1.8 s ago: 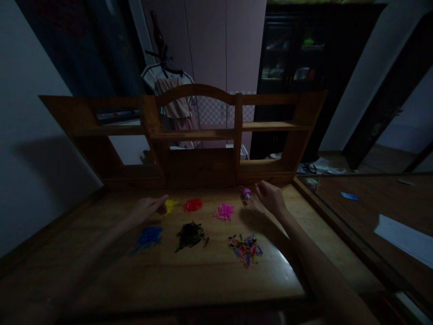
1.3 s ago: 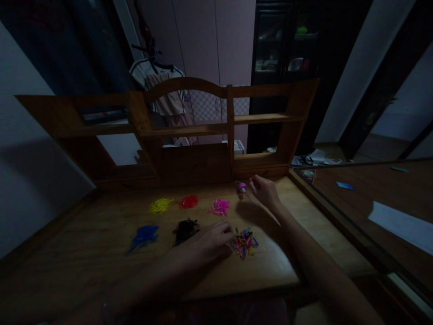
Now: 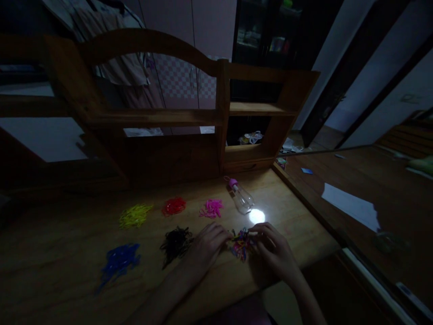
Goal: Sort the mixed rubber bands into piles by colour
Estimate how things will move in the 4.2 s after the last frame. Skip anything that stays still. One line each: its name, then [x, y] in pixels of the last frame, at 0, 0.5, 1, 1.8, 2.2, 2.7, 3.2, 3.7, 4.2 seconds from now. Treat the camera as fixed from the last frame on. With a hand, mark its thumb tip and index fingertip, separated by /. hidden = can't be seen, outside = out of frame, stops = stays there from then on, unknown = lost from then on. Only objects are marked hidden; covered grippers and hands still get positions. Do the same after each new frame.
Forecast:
small bunch of pink rubber bands: hidden hidden hidden [244, 234] [238, 237] [221, 209] [217, 210] [217, 204] hidden
left hand: [227, 240]/[234, 240] [230, 242]/[229, 244] [229, 241]/[228, 243] [229, 241]/[228, 243] [232, 239]/[233, 239] [232, 243]/[234, 243] [215, 215]/[219, 218] [205, 220]/[206, 222] [190, 215]/[192, 215]
right hand: [258, 241]/[251, 233] [246, 256]/[237, 246] [241, 249]/[235, 248] [243, 231]/[246, 231] [237, 240]/[240, 236] [223, 209]/[224, 206] [218, 210]/[220, 208] [218, 202]/[219, 200] [222, 202]/[221, 203]

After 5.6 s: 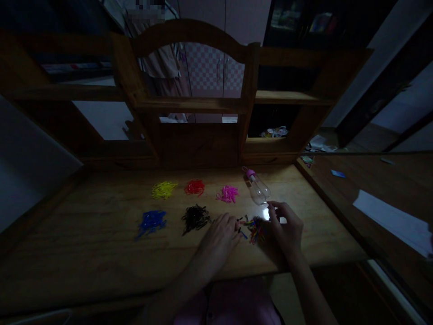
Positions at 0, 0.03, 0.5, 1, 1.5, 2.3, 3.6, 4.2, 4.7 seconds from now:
black rubber band: [239, 229] [239, 230] [217, 224] [215, 226] hidden hidden hidden hidden hidden
left hand: [241, 234]/[240, 232] [240, 234]/[240, 233] [215, 226]/[217, 228] [214, 228]/[214, 218] [204, 224]/[205, 217] [238, 224]/[239, 223] [221, 223]/[226, 219] [192, 225]/[194, 223] [220, 233]/[232, 224]
right hand: [272, 208]/[269, 206] [272, 209]/[269, 206] [258, 213]/[255, 213] [250, 209]/[249, 211] [220, 215]/[217, 216] [251, 222]/[247, 217] [246, 225]/[241, 219] [245, 200]/[239, 198] [245, 218]/[238, 218]

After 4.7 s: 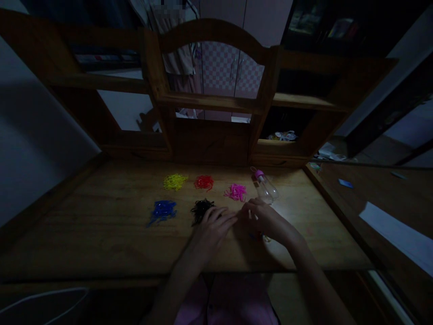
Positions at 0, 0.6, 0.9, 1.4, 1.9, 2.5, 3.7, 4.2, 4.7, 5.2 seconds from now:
red rubber band: hidden [240, 198] [240, 201] [210, 179] hidden hidden hidden hidden hidden hidden
left hand: [227, 228]/[240, 220] [213, 230]/[219, 222] [225, 235]/[230, 225] [221, 229]/[225, 219] [241, 233]/[245, 228] [265, 237]/[261, 231] [247, 231]/[251, 222] [246, 231]/[249, 224] [255, 227]/[250, 220] [254, 231]/[250, 226]
right hand: [252, 216]/[245, 216] [243, 212]/[240, 206] [244, 217]/[242, 216] [213, 182]/[212, 182] [264, 185]/[258, 185] [278, 240]/[275, 236] [271, 236]/[266, 232] [278, 234]/[273, 230] [259, 232]/[256, 224] [255, 229]/[254, 231]

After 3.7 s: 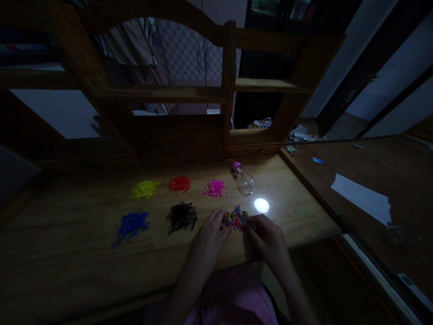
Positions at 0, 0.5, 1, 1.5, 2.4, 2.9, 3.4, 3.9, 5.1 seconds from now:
yellow rubber band: hidden hidden hidden hidden [226, 218] [226, 218] [231, 215] [227, 216] [132, 189]
left hand: [228, 226]/[231, 216] [228, 226]/[230, 219] [233, 222]/[228, 216] [230, 227]/[227, 222] [220, 211]/[225, 207] [227, 218]/[230, 218] [231, 219]/[230, 216] [230, 221]/[223, 214] [139, 191]/[136, 185]
right hand: [251, 227]/[247, 223] [257, 223]/[253, 220] [237, 226]/[234, 219] [232, 225]/[232, 226] [267, 212]/[267, 212] [268, 212]/[267, 213] [249, 220]/[247, 216] [232, 217]/[231, 219] [243, 207]/[239, 208]

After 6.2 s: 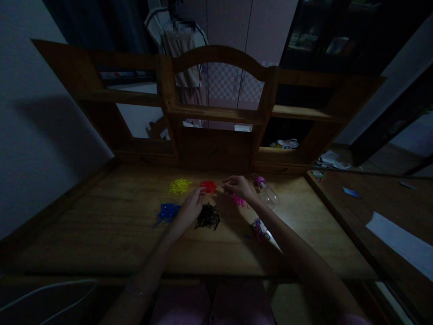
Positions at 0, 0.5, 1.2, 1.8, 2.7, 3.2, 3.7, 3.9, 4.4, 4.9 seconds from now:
small bunch of blue rubber bands: hidden hidden hidden hidden hidden hidden hidden [261, 220] [249, 228] [246, 229]
left hand: [202, 196]/[208, 190] [201, 226]/[209, 223] [187, 245]/[195, 247] [162, 226]/[160, 214] [223, 237]/[231, 233] [223, 237]/[230, 237] stops
right hand: [221, 186]/[223, 185] [227, 200]/[224, 198] [217, 186]/[211, 184] [271, 228]/[264, 222] [266, 223]/[260, 209] [259, 216]/[255, 214] [260, 220]/[257, 216] [261, 223]/[260, 220] [256, 235]/[249, 238] [251, 240]/[248, 241]

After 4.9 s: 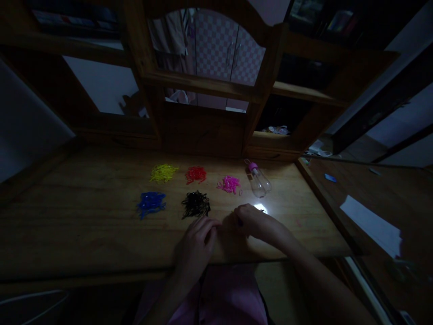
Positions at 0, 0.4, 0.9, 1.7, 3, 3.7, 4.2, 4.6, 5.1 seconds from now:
small bunch of blue rubber bands: [237, 217] [229, 207] [173, 198] hidden hidden hidden hidden hidden hidden
left hand: [212, 228]/[222, 228] [212, 228]/[220, 225] [214, 231]/[224, 225] [215, 229]/[222, 227] [240, 216]/[244, 217] [241, 222]/[242, 223] [233, 217]/[237, 216] [238, 222]/[242, 219] [236, 223]/[240, 219]
right hand: [242, 227]/[239, 228] [233, 212]/[232, 208] [176, 202]/[178, 199] [247, 182]/[243, 183] [273, 226]/[270, 227] [273, 227]/[269, 228] [252, 228]/[250, 218] [255, 227]/[253, 226] [268, 218]/[267, 214]

